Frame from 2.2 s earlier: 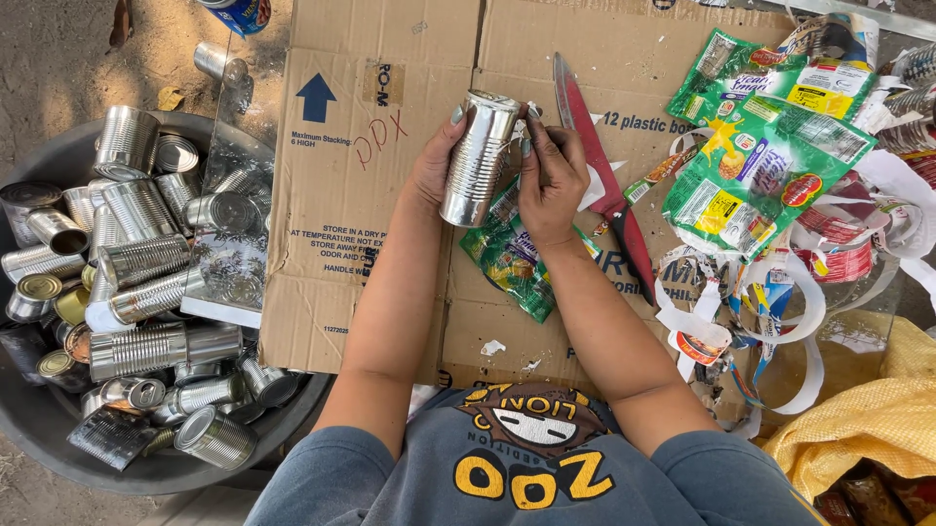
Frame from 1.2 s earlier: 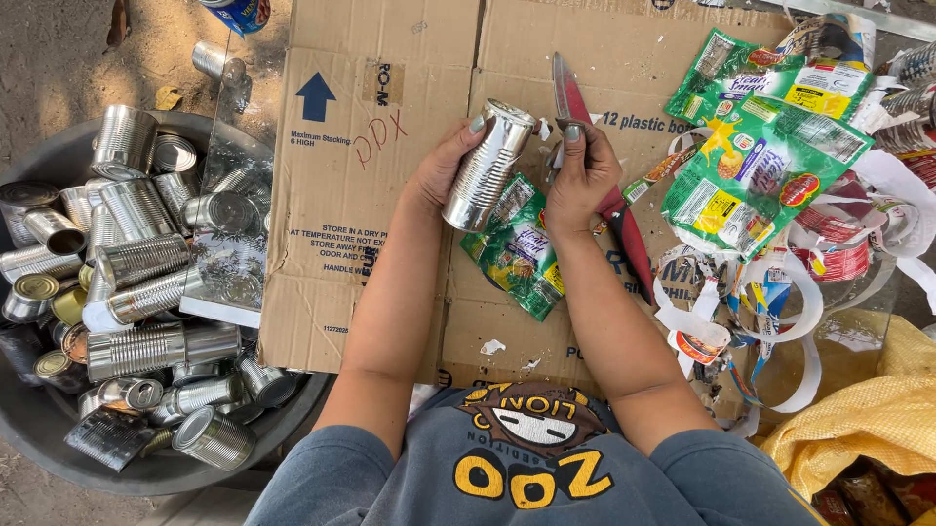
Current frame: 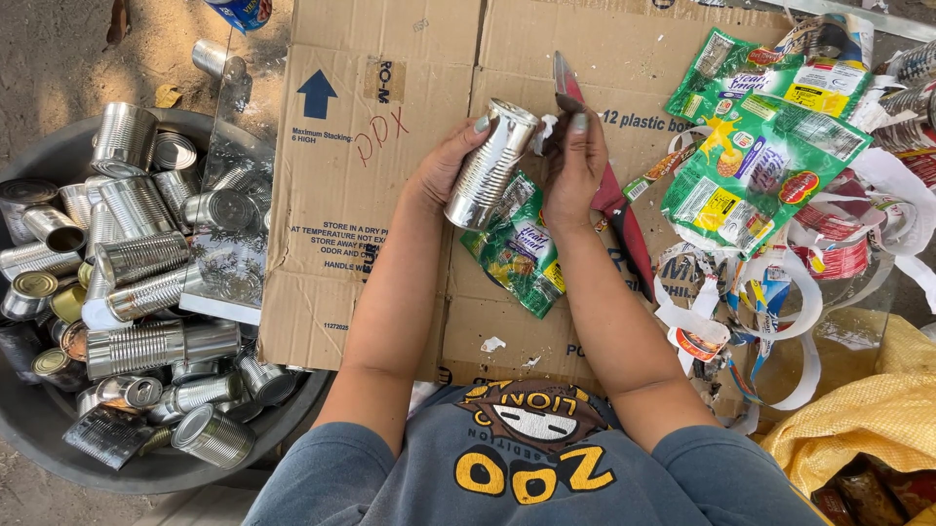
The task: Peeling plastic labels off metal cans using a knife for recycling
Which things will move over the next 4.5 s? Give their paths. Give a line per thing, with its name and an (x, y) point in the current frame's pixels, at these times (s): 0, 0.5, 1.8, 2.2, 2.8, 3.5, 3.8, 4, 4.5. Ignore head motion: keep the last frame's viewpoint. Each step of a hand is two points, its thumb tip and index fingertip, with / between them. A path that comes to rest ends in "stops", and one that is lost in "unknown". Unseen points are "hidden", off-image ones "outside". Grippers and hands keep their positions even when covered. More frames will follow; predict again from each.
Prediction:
ribbed silver tin can: (491, 164) (490, 161) (483, 162) (481, 141) (492, 148) stops
left hand: (486, 124)/(500, 137) (480, 123)/(501, 131) (473, 115)/(497, 124) (461, 87)/(497, 103) (471, 100)/(495, 110) (475, 104)/(498, 112) (481, 103)/(502, 103) stops
right hand: (580, 118)/(564, 97) (541, 127)/(546, 114) (542, 128)/(542, 122) (550, 131)/(539, 118) (531, 132)/(534, 126) (526, 134)/(531, 135) (537, 133)/(535, 135) (529, 132)/(533, 132) (536, 138)/(534, 142)

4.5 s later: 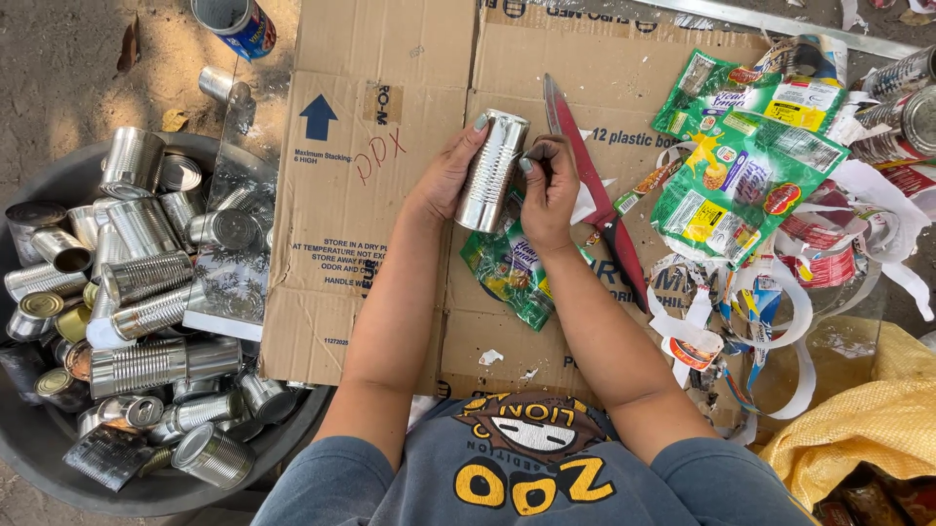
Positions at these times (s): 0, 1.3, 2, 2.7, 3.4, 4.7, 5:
left hand: (481, 125)/(500, 127) (477, 125)/(491, 114) (476, 127)/(492, 116) (477, 128)/(489, 110) (470, 120)/(484, 108) (497, 138)/(503, 112) (496, 137)/(501, 112)
right hand: (529, 155)/(527, 159) (545, 149)/(535, 146) (514, 157)/(524, 151) (509, 160)/(523, 152) (516, 163)/(515, 170) (508, 160)/(527, 139) (508, 160)/(528, 135)

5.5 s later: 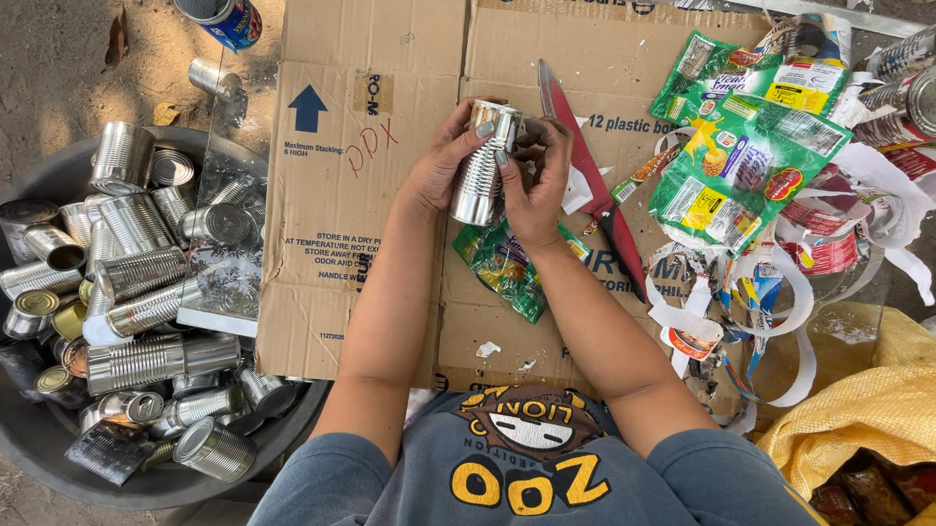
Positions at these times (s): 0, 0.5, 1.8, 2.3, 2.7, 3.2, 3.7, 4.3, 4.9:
ribbed silver tin can: (484, 162) (484, 162) (470, 144) (473, 156) (473, 147) (480, 175) (483, 199) (472, 153) (475, 163)
red kitchen knife: (592, 178) (592, 178) (592, 178) (587, 160) (584, 85) (554, 105) (593, 111) (536, 88) (530, 115)
torn white label scrap: (578, 187) (578, 187) (578, 187) (578, 187) (523, 149) (541, 166) (546, 201) (528, 219) (528, 219)
left hand: (488, 128)/(495, 101) (488, 127)/(493, 102) (450, 104)/(483, 101) (459, 105)/(484, 120) (460, 114)/(492, 116) (481, 146)/(511, 131) (488, 173)/(512, 152) (464, 116)/(499, 116) (474, 119)/(506, 127)
right hand: (504, 150)/(527, 124) (505, 151)/(519, 130) (524, 144)/(540, 138) (585, 164)/(604, 153) (593, 73)/(597, 48) (576, 96)/(560, 86) (589, 93)/(592, 63) (541, 107)/(539, 41) (532, 113)/(514, 59)

